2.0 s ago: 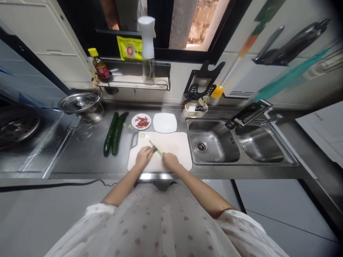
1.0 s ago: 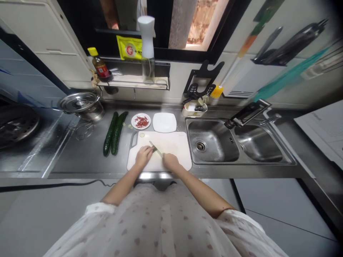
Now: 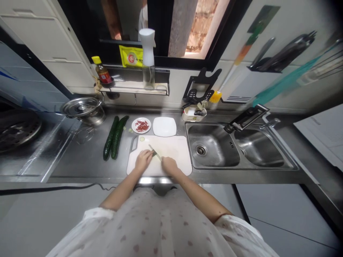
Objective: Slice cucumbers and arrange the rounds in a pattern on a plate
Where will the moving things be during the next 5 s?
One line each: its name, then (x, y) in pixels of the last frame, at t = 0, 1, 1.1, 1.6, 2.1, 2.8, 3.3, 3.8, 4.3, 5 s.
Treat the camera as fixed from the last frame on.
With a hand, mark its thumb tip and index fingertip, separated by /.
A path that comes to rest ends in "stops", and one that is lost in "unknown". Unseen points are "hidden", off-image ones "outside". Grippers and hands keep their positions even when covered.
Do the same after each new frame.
kitchen knife with black handle: (158, 156) (157, 154) (157, 154) (160, 157) (158, 155) (159, 157) (160, 158) (156, 153) (161, 158) (165, 159)
right hand: (164, 161)/(162, 161) (163, 159)/(161, 160) (163, 159)/(161, 160) (166, 164)/(164, 164) (164, 160)/(161, 160) (165, 162)/(163, 162) (166, 164)/(164, 164) (162, 158)/(160, 159) (166, 164)/(165, 164) (175, 165)/(172, 163)

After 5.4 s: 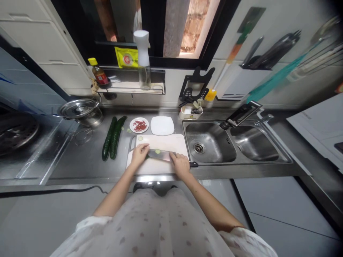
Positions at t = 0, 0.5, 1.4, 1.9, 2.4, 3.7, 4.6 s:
kitchen knife with black handle: (166, 156) (168, 158) (171, 157) (171, 157) (171, 156) (157, 152) (157, 152)
thin cucumber slice: (158, 151) (159, 153) (143, 139) stops
left hand: (148, 147)/(149, 145) (158, 152)/(158, 151) (141, 138)/(142, 138) (140, 137)/(142, 138) (140, 138)/(140, 136) (151, 153)/(153, 151) (151, 153)/(154, 151)
right hand: (173, 159)/(171, 154) (174, 160)/(171, 154) (179, 163)/(176, 155) (178, 163)/(176, 155) (179, 162)/(176, 155) (162, 155)/(163, 157) (161, 156)/(162, 157)

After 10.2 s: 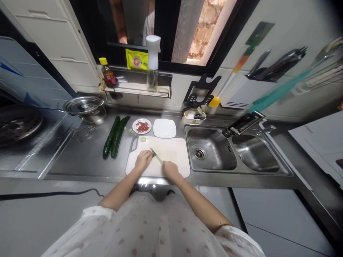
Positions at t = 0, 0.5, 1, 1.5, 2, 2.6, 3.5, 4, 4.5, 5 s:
kitchen knife with black handle: (160, 159) (155, 153) (159, 159) (158, 157) (156, 154) (163, 163) (167, 159) (170, 161) stops
thin cucumber slice: hidden hidden hidden hidden hidden hidden (161, 153) (161, 153) (154, 147) (150, 143)
left hand: (151, 155)/(154, 153) (152, 155)/(154, 153) (152, 155)/(154, 154) (152, 155)/(154, 154) (152, 155)/(154, 154) (151, 155)/(154, 153) (146, 149)/(147, 147) (160, 153)/(160, 152) (153, 146)/(153, 146) unknown
right hand: (165, 165)/(164, 166) (161, 159)/(159, 159) (165, 165)/(164, 165) (164, 163)/(162, 163) (162, 160)/(160, 161) (169, 171)/(168, 171) (173, 164)/(172, 162) (174, 165)/(173, 159) (175, 168)/(175, 161) (178, 167)/(177, 161)

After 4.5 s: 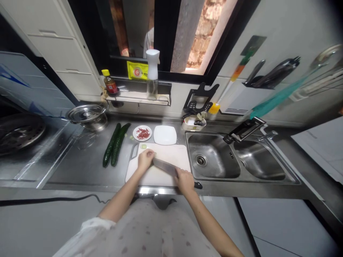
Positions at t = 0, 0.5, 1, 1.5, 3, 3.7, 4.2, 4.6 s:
kitchen knife with black handle: (170, 169) (173, 168) (173, 168) (172, 167) (159, 161) (157, 162) (160, 166) (157, 162)
thin cucumber slice: (154, 154) (150, 150) (146, 146) stops
right hand: (176, 176)/(176, 169) (179, 175)/(178, 169) (180, 175)/(179, 169) (179, 174)/(178, 169) (161, 165)/(163, 167) (161, 167)/(162, 169) (164, 171)/(164, 172) (162, 167)/(161, 169)

